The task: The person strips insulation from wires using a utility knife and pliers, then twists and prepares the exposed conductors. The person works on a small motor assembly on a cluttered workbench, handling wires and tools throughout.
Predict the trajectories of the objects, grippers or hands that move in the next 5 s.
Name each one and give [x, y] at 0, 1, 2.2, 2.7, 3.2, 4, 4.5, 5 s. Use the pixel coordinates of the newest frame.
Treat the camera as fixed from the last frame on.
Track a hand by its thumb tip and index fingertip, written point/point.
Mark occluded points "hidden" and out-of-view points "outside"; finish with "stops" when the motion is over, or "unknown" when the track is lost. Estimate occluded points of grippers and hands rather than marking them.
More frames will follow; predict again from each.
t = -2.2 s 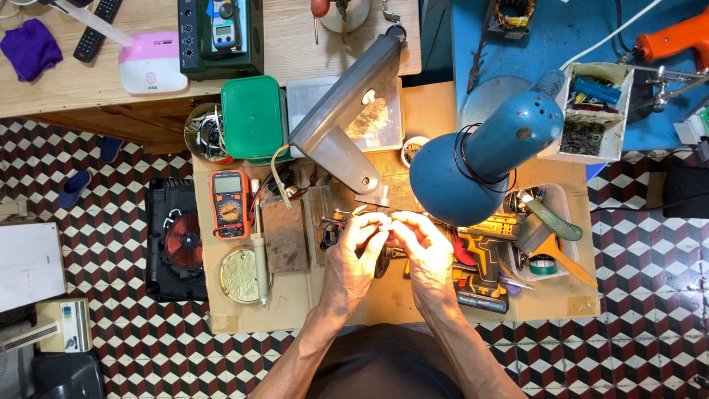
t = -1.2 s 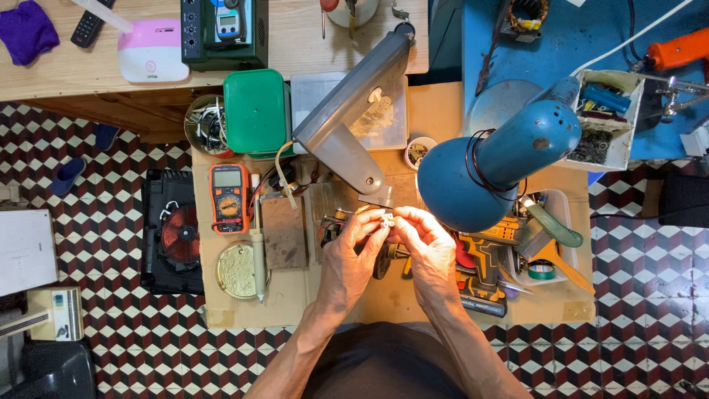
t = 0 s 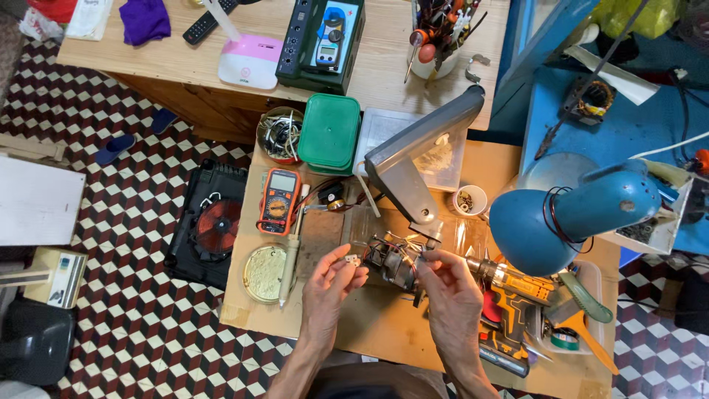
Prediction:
small white switch part: [353, 260] [330, 266] hidden hidden hidden hidden hidden hidden
green utility knife: [584, 296] [584, 296] [560, 338] [378, 275] [416, 220] [386, 248] [367, 269] [373, 250]
beige sleeved cable: [368, 195] [368, 195] [341, 186] [373, 183] [384, 202] [386, 189] [362, 188] [365, 191]
left hand: [349, 267]/[348, 251] [336, 249]/[346, 250] [344, 192]/[342, 165] [367, 196]/[365, 188] [378, 208]/[382, 200] [376, 188]/[375, 186] [355, 188]/[352, 190] [354, 193]/[357, 196]
right hand: [422, 269]/[426, 257] [459, 367]/[446, 370] [544, 349]/[553, 324] [387, 236]/[385, 226] [406, 201]/[404, 205] [404, 222]/[400, 203] [368, 261]/[364, 243] [372, 257]/[363, 260]

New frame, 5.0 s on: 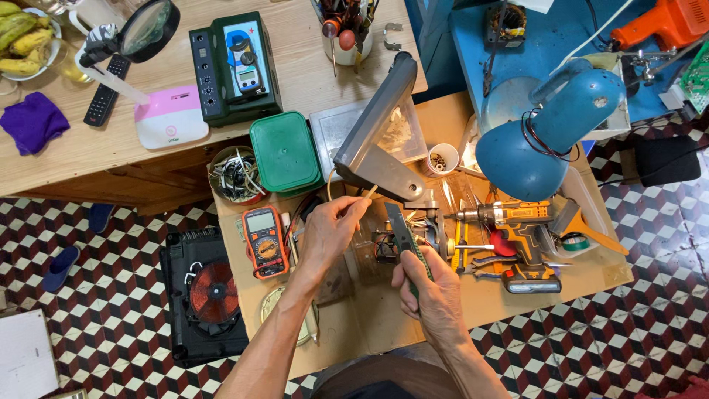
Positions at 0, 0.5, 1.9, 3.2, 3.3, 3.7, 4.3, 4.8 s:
green utility knife: [407, 248] [395, 215] [385, 232] [382, 212] [382, 211] [382, 211] [378, 209] [374, 207]
right hand: [411, 255]/[401, 261] [404, 226]/[406, 197] [373, 224]/[378, 188] [372, 219]/[376, 187] [372, 218]/[375, 186] [370, 216]/[374, 186] [366, 214]/[369, 189] [366, 211]/[365, 191]

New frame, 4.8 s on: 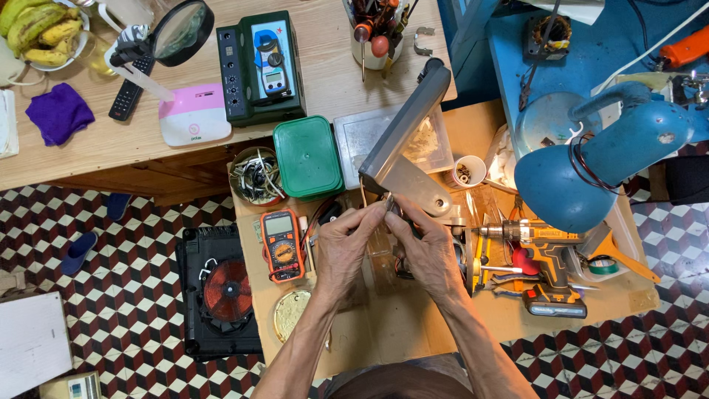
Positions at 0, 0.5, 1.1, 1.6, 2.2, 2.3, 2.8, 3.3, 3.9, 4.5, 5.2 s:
green utility knife: [401, 219] [399, 220] [400, 222] [399, 223] [399, 225] [399, 225] [416, 268] [419, 268] [421, 273] [404, 281] [537, 322]
beige sleeved cable: [382, 202] [382, 200] [380, 203] [378, 204] [376, 205] [376, 204] [383, 205] [391, 207] [388, 210] [375, 194] [367, 200]
right hand: [390, 220]/[388, 199] [386, 226]/[390, 191] [386, 225]/[387, 199] [383, 224]/[382, 203] [382, 225]/[381, 203] [383, 224]/[381, 204] [400, 225]/[398, 195] [398, 223]/[389, 204] [396, 230]/[389, 205] [396, 211]/[383, 215] [571, 284]/[544, 275]

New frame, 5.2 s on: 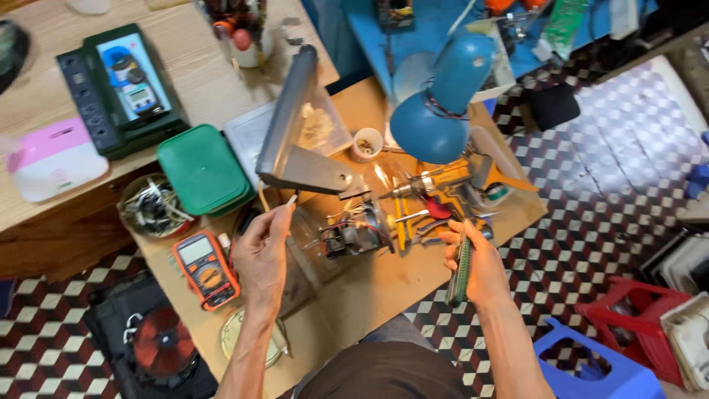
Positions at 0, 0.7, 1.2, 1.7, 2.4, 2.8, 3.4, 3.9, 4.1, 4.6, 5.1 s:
small white switch part: hidden hidden hidden hidden hidden hidden hidden [260, 290] [249, 271] hidden hidden
green utility knife: [460, 266] [471, 164] stops
yellow utility knife: [401, 225] [401, 225] [401, 225] [542, 223] [449, 114] [442, 116] [447, 127] [463, 266] [463, 296] [393, 303] [391, 283]
beige sleeved cable: [271, 207] [277, 210] [287, 215] [287, 215] [283, 223] [283, 223] [283, 223] [283, 223] [283, 223] [283, 223] [276, 206]
blue desk lamp: [443, 105] [443, 105] [443, 105] [443, 105] [457, 90] [419, 67] [419, 78] [436, 59] stops
left hand: [285, 214]/[289, 209] [306, 209]/[299, 207] [307, 218]/[308, 212] [313, 217]/[316, 215] [493, 96]/[439, 53] [509, 34]/[474, 2] [436, 91]/[421, 71] [272, 275]/[259, 279] [264, 262]/[248, 262] [260, 264]/[246, 251] [313, 217]/[312, 204]
right hand: [470, 223]/[450, 223] [445, 205]/[443, 212] [402, 245]/[409, 231] [504, 213]/[507, 222] [430, 95]/[426, 93] [425, 109]/[420, 92] [430, 113]/[424, 102] [465, 235]/[450, 242] [468, 277]/[463, 280] [410, 265]/[388, 257] [394, 240]/[375, 222]

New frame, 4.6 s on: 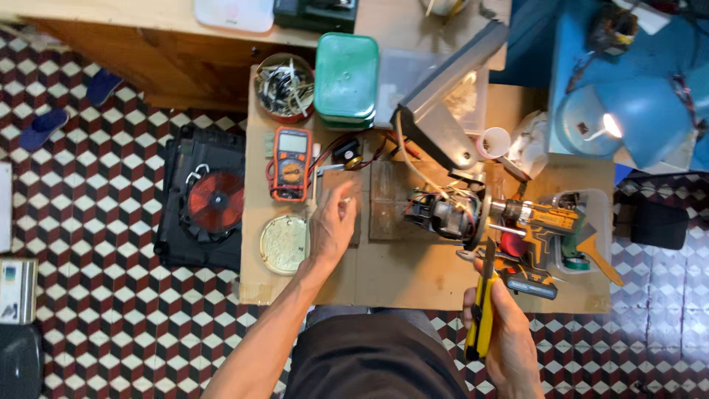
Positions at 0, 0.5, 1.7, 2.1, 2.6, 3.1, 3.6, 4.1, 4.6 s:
yellow utility knife: [482, 305] [522, 286] [505, 203] [505, 202] [500, 208] [497, 215] [497, 212] [506, 211] [509, 210]
beige sleeved cable: [412, 166] [415, 161] [445, 149] [443, 150] stops
left hand: [355, 202]/[350, 184] [443, 189]/[450, 178] [459, 152]/[456, 147] [451, 151]/[449, 153] [451, 152]/[445, 153] [448, 150]/[444, 154] [447, 151]/[443, 151] [444, 148]/[438, 163] [453, 150]/[447, 158]
right hand: [501, 283]/[476, 264] [516, 252]/[498, 227] [465, 174]/[467, 151] [460, 175]/[462, 147] [455, 171]/[455, 148] [456, 168]/[451, 151] [454, 170]/[456, 147] [458, 166]/[452, 146] [463, 162]/[453, 142]

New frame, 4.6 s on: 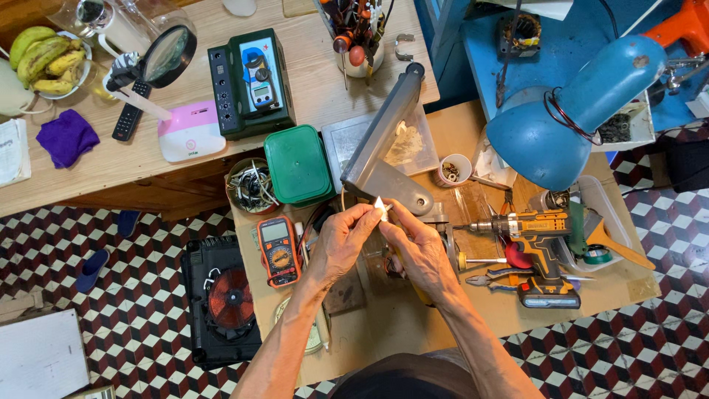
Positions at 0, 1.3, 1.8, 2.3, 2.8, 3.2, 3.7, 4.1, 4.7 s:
yellow utility knife: [414, 280] [401, 235] [400, 233] [414, 280] [403, 233] [403, 232] [409, 261] [418, 260] [407, 229]
right hand: [385, 225]/[379, 202] [384, 226]/[389, 203] [384, 225]/[389, 202] [384, 224]/[384, 196] [386, 224]/[384, 203] [386, 220]/[382, 204] [394, 210]/[384, 216] [414, 203]/[395, 208] [399, 218]/[395, 195]

